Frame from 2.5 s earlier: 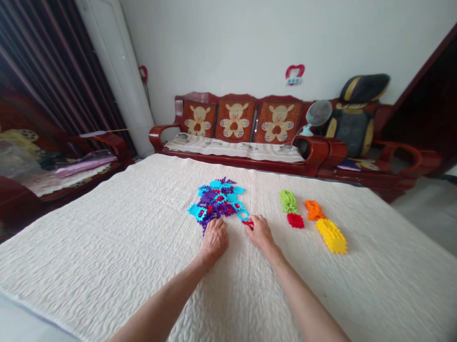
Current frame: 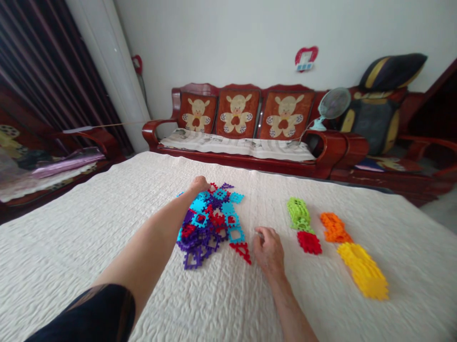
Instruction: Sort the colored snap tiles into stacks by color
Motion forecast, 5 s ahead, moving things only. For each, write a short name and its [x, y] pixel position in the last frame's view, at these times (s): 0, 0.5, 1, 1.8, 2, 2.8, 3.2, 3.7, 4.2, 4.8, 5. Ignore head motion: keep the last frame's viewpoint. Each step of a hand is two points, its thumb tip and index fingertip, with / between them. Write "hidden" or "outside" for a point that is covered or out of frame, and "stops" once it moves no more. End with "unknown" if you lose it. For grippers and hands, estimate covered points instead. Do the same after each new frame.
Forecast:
red square frame tile: hidden [238, 205] [238, 205] [238, 205] [240, 203] [242, 204] [270, 218] stops
solid red square tile: hidden hidden hidden hidden hidden [245, 219] [258, 220] stops
left hand: [210, 185]/[207, 186] [228, 190]/[226, 190] [221, 190]/[218, 191] unknown
right hand: [259, 236]/[255, 230] [272, 232]/[269, 224] [270, 232]/[265, 225] [269, 231]/[264, 226] [270, 231]/[266, 225] [253, 237]/[245, 229] [251, 237]/[246, 227] [260, 232]/[257, 223] [260, 239]/[256, 232] [275, 260]/[267, 253] [276, 260]/[268, 253]

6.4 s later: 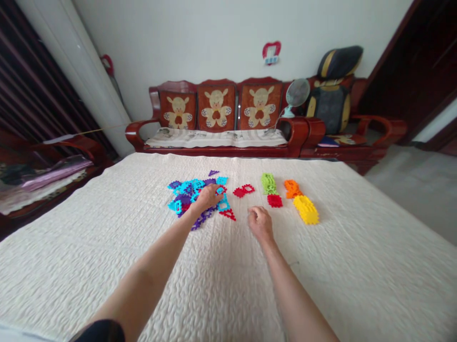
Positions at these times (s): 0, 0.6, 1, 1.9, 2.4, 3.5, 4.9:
left hand: [221, 194]/[222, 188] [209, 194]/[208, 191] [196, 193]/[197, 193] [216, 203]/[211, 198] [205, 193]/[205, 188] [200, 195]/[202, 194] [206, 196]/[209, 193]

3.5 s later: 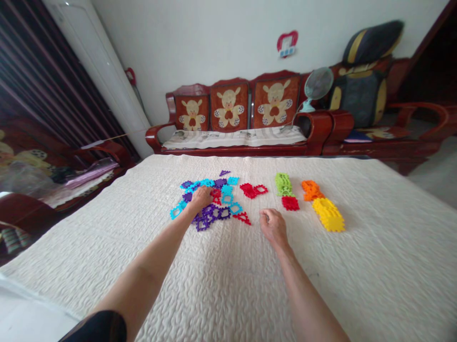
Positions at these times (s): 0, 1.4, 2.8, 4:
left hand: [210, 195]/[212, 194] [217, 196]/[219, 193] [182, 204]/[183, 209] [248, 218]/[237, 198]

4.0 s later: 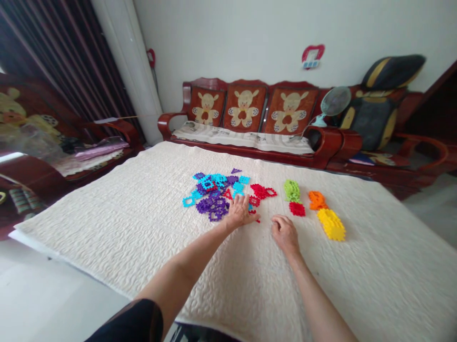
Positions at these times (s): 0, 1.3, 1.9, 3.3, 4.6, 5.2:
red square frame tile: [270, 192] [270, 192] [270, 192] [267, 210] [296, 205] [295, 201]
red triangle tile: [255, 218] [232, 205] stops
light blue square frame tile: [249, 208] [227, 197] stops
left hand: [258, 216]/[249, 196] [253, 200]/[257, 202] [250, 197]/[257, 194] [251, 197]/[258, 193] [252, 196]/[257, 192] [248, 192]/[247, 184]
right hand: [276, 223]/[270, 220] [277, 224]/[271, 221] [276, 225]/[270, 221] [266, 215]/[267, 203] [293, 209]/[302, 202] [264, 191]/[268, 185]

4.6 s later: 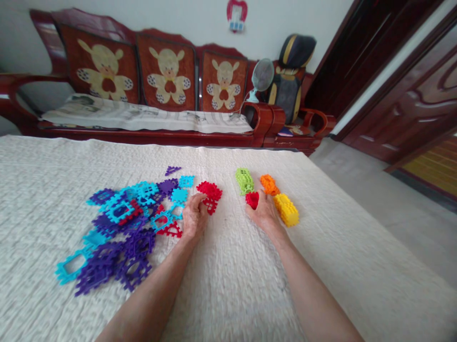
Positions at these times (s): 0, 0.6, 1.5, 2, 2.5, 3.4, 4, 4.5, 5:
red four-pane window tile: [212, 192] [212, 191] [228, 220] [239, 202] [254, 197] stops
red square frame tile: hidden hidden [213, 193] [213, 193] [213, 193] [211, 197] [223, 198] [224, 221] [230, 222]
left hand: [201, 205]/[206, 197] [194, 201]/[191, 188] [199, 201]/[197, 189] stops
right hand: [249, 204]/[257, 193] [215, 195]/[218, 183] [224, 227]/[229, 204] [235, 208]/[240, 193] [249, 198]/[256, 190] [214, 201]/[210, 190] [229, 205]/[224, 201] [228, 216]/[233, 208] [229, 226]/[225, 213]

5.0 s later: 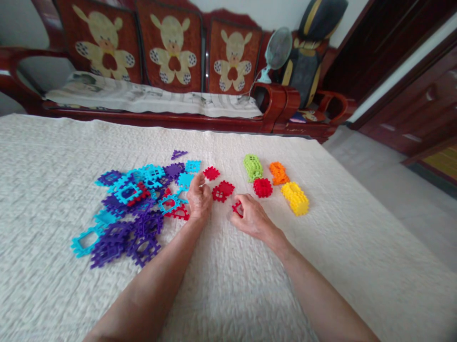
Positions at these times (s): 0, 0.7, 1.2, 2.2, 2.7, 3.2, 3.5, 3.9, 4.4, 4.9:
red square frame tile: [238, 208] [233, 211] [235, 207] [264, 186] [264, 187] [264, 186] [264, 186] [264, 186] [264, 186] hidden
solid red square tile: [226, 188] [226, 188] [226, 188] [226, 188] [226, 188] [226, 187] [232, 186] [235, 204] [244, 199] [264, 188]
right hand: [237, 212]/[232, 200] [238, 204]/[228, 193] [234, 217]/[230, 199] [261, 195]/[273, 181] [259, 196]/[271, 182] [231, 200]/[227, 187] [236, 190]/[230, 184] [234, 201]/[235, 188] [240, 205]/[246, 188] [262, 199]/[273, 185]

